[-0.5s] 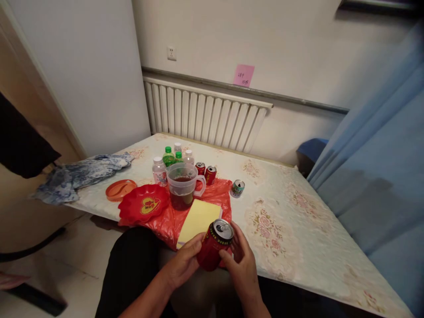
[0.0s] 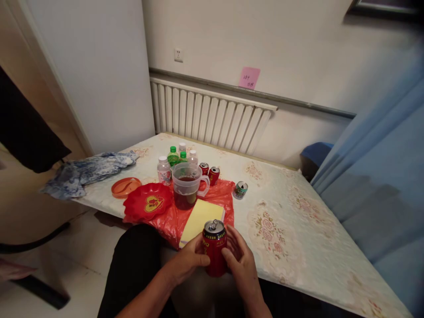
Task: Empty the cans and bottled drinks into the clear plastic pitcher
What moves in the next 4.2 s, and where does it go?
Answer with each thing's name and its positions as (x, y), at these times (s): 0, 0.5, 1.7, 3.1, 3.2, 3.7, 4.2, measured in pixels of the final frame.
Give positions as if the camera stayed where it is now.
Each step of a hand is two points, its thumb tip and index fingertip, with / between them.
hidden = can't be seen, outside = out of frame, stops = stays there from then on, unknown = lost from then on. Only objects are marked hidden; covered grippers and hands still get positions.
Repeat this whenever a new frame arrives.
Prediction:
red can with black top band: (215, 247) (210, 245) (185, 240) (203, 190) (202, 191) (204, 193) (205, 194)
clear plastic pitcher: (187, 185) (187, 185) (180, 184) (227, 198) (227, 198) (221, 196) (220, 199)
left hand: (211, 262)/(220, 232) (209, 258)/(215, 229) (177, 258)/(189, 232) (203, 199)/(204, 184) (202, 199)/(204, 184) (202, 202)/(204, 185) (203, 204)/(205, 186)
right hand: (223, 248)/(226, 225) (216, 248)/(219, 224) (196, 176)/(200, 185) (248, 183)/(256, 199) (246, 183)/(255, 199) (239, 182)/(248, 196) (235, 183)/(247, 196)

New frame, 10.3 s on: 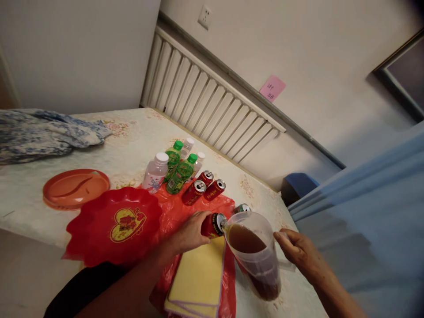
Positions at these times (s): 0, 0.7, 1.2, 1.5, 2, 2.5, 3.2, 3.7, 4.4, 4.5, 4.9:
red can with black top band: (214, 226) (206, 225) (197, 264) (197, 276) (202, 270) (218, 251) (235, 243) (256, 227) (254, 223) stops
clear plastic pitcher: (254, 254) (250, 243) (222, 216) (196, 207) (193, 205) (194, 201) stops
left hand: (208, 240)/(214, 215) (202, 243)/(208, 214) (183, 298)/(204, 248) (181, 313)/(203, 261) (190, 300)/(208, 254) (210, 274)/(223, 240) (220, 257)/(224, 229) (218, 250)/(222, 235) stops
right hand: (273, 232)/(287, 248) (280, 228)/(289, 250) (252, 212)/(259, 227) (228, 202)/(232, 215) (222, 202)/(220, 213) (234, 260)/(232, 241) (232, 252)/(237, 235) (254, 227)/(262, 222) (247, 228)/(253, 224) stops

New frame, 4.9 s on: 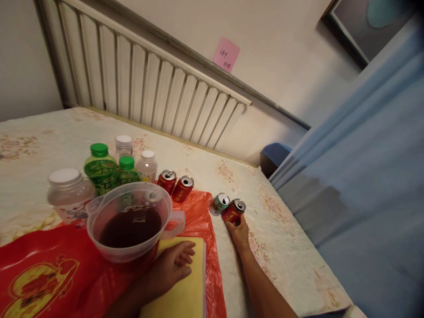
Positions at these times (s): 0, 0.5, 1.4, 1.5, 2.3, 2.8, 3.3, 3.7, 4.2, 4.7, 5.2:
red can with yellow lettering: (183, 189) (183, 189) (183, 189) (183, 189) (183, 189) (183, 189) (183, 189) (183, 189) (185, 187) (194, 193) (206, 243)
left hand: (188, 270)/(195, 247) (187, 270)/(195, 247) (188, 270)/(196, 248) (188, 270)/(196, 249) (188, 270)/(195, 249) (188, 270)/(195, 249) (188, 269)/(195, 247) (187, 271)/(195, 249) (186, 275)/(195, 252) (187, 274)/(194, 246) (190, 277)/(191, 232)
right hand: (228, 220)/(233, 214) (227, 220)/(234, 214) (228, 220)/(234, 214) (228, 220)/(234, 213) (228, 219)/(234, 213) (227, 219)/(234, 213) (230, 221)/(237, 212) (222, 225)/(225, 218) (181, 191)/(189, 173) (193, 195)/(199, 179) (209, 250)/(216, 220)

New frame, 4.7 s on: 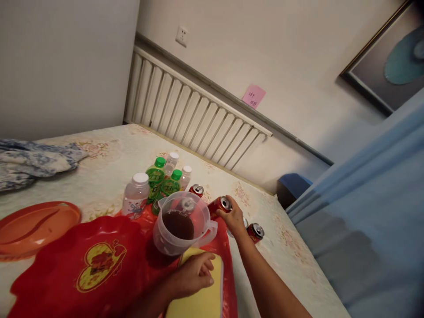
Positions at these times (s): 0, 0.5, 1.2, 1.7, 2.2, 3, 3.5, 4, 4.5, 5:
clear plastic pitcher: (180, 226) (180, 226) (180, 226) (179, 229) (173, 229) (178, 222) (248, 237) (263, 301) (253, 304) (254, 300)
red can with yellow lettering: (219, 208) (229, 258) (214, 289) (207, 293) (208, 296) (207, 299) (204, 284) (203, 259) stops
left hand: (211, 284)/(216, 259) (214, 287)/(215, 244) outside/(218, 275) outside/(208, 283) outside/(208, 285) outside/(208, 292) outside/(207, 269) (195, 287)/(209, 251) (197, 285)/(209, 248) (199, 285)/(208, 248)
right hand: (219, 210)/(225, 196) (234, 263)/(241, 237) (229, 267)/(226, 243) (217, 224)/(207, 235) (205, 224)/(207, 242) (217, 207)/(222, 227) (295, 219)/(295, 241) (307, 267)/(315, 298) (294, 272)/(311, 304) (288, 269)/(305, 298)

